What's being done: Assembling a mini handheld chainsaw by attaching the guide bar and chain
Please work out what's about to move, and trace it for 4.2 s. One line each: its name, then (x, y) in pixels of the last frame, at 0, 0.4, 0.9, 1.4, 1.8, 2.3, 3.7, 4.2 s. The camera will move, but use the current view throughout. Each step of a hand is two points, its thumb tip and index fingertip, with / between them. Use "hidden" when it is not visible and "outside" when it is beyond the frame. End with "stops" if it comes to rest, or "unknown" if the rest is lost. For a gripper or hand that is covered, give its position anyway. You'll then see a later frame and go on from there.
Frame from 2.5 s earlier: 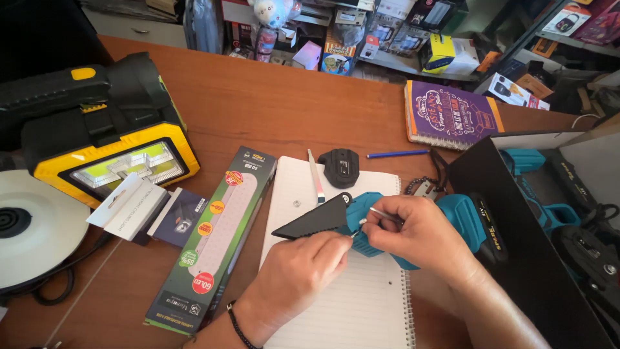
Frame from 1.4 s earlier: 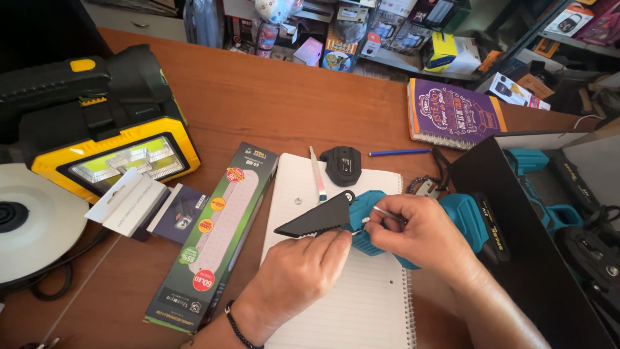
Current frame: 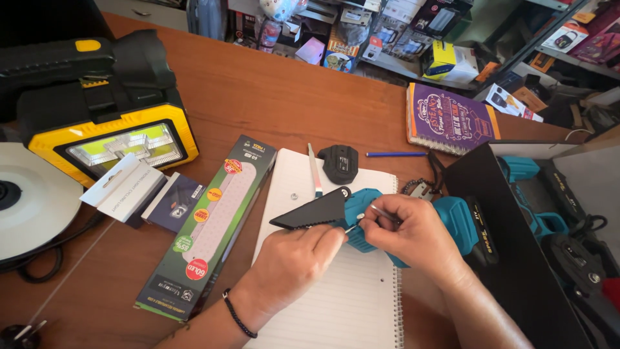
left hand: (331, 233)/(333, 247) (345, 238)/(336, 240) (337, 234)/(338, 237) (334, 232)/(342, 232) (337, 241)/(350, 232) (337, 234)/(347, 233) (343, 236)/(342, 244) (340, 232)/(332, 263)

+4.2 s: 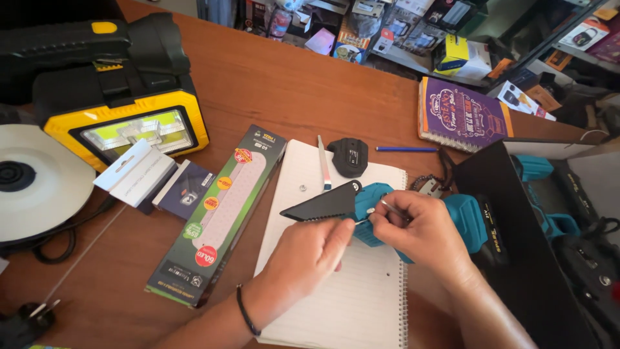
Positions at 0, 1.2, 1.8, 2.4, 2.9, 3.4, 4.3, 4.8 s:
left hand: (350, 225)/(341, 255) (352, 230)/(349, 232) stops

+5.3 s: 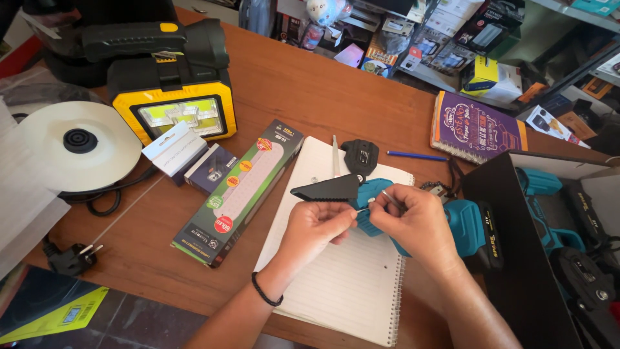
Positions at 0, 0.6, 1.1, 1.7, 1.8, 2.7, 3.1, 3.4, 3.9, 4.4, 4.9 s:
teal mini chainsaw body with black guard and battery: (379, 206) (378, 206) (384, 205) (396, 216) (393, 216) (411, 219) stops
thin metal screwdriver shaft: (391, 199) (391, 198) (389, 202) (398, 223) (396, 226) (422, 244) (418, 245) (424, 245) stops
left hand: (354, 216)/(353, 214) (349, 211)/(344, 201) (332, 196)/(336, 177) (344, 236)/(344, 220) (341, 240)/(339, 228) (365, 288)/(367, 281) (341, 280)/(349, 273) (383, 297)/(379, 291) (397, 272)/(397, 276) stops
right hand: (376, 208)/(380, 211) (378, 210)/(381, 212) (378, 215)/(381, 214) (389, 233)/(396, 237) (388, 238)/(398, 241) (405, 255)/(412, 257) (403, 253)/(404, 253) (403, 250)/(406, 253) (401, 247)/(405, 250) (411, 247)/(405, 247) (409, 251)/(407, 251)

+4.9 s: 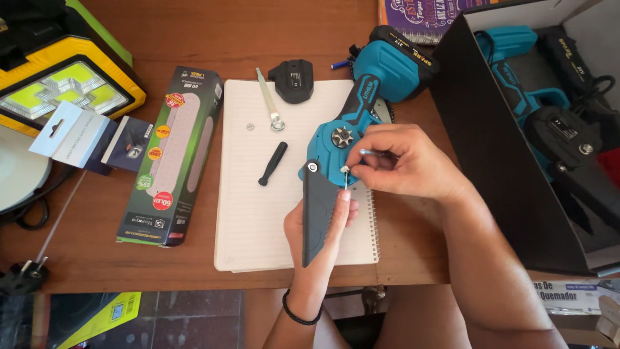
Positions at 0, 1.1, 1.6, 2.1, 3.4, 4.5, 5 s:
thin metal screwdriver shaft: (372, 153) (397, 120) (382, 153) (378, 152) (374, 153) stops
right hand: (355, 169)/(351, 169) (401, 128)/(385, 142) (357, 168)/(353, 171) (352, 170)/(355, 172) (355, 164)/(352, 158) stops

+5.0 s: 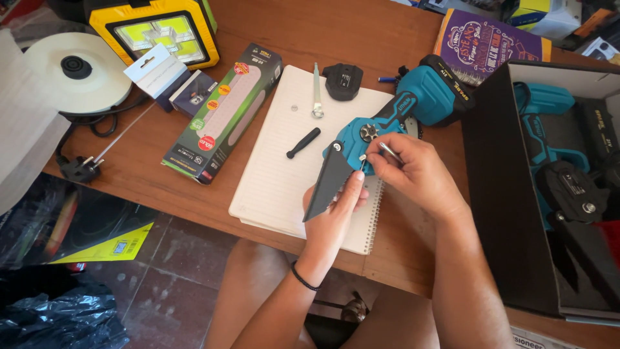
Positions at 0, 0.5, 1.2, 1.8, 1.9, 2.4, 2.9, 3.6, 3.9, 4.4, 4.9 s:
teal mini chainsaw body with black guard and battery: (371, 130) (370, 125) (372, 124) (376, 124) (382, 127) (396, 132) (394, 137) stops
thin metal screwdriver shaft: (390, 152) (389, 149) (391, 158) (408, 150) (423, 143) (413, 180) (404, 217) (404, 212) (402, 209) (436, 235) (391, 196)
left hand: (363, 173)/(363, 183) (359, 167)/(350, 169) (358, 167)/(327, 132) (370, 169)/(334, 138) (376, 173)/(339, 143) (382, 175)/(360, 145) stops
right hand: (372, 160)/(370, 154) (371, 155)/(368, 149) (373, 154)/(367, 147) (384, 151)/(378, 135) (410, 141)/(396, 121) (484, 145)/(467, 129) (403, 235)/(403, 223) (404, 226)/(404, 214) (400, 222)/(402, 213) (430, 233)/(421, 219) (400, 213)/(404, 196)

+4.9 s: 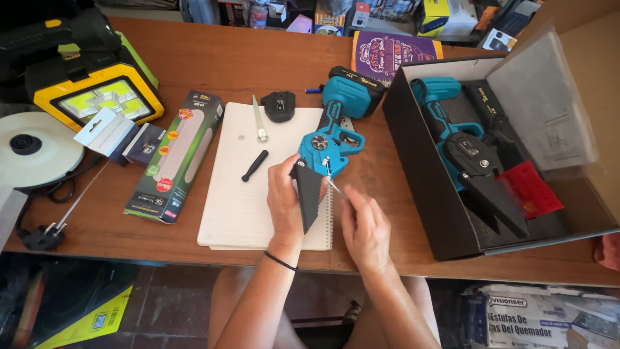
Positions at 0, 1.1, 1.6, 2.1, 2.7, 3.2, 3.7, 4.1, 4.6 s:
teal mini chainsaw body with black guard and battery: (322, 142) (323, 137) (324, 134) (322, 132) (326, 135) (328, 134) (333, 133) stops
thin metal screwdriver shaft: (337, 190) (338, 185) (339, 182) (333, 179) (333, 175) (333, 174) (335, 177) (337, 182) (335, 189)
left hand: (326, 175)/(296, 155) (328, 178)/(296, 154) (330, 177)/(298, 153) (279, 154)/(297, 141) (319, 119)/(339, 138) (317, 114)/(337, 142) (319, 117)/(332, 145) (324, 122)/(333, 152) (325, 122)/(333, 152)
right hand: (348, 203)/(346, 187) (353, 199)/(346, 193) (352, 195)/(347, 189) (340, 193)/(341, 184) (338, 193)/(339, 181) (337, 189)/(339, 181) (338, 194)/(342, 186) (342, 191)/(334, 193) (341, 191)/(330, 192)

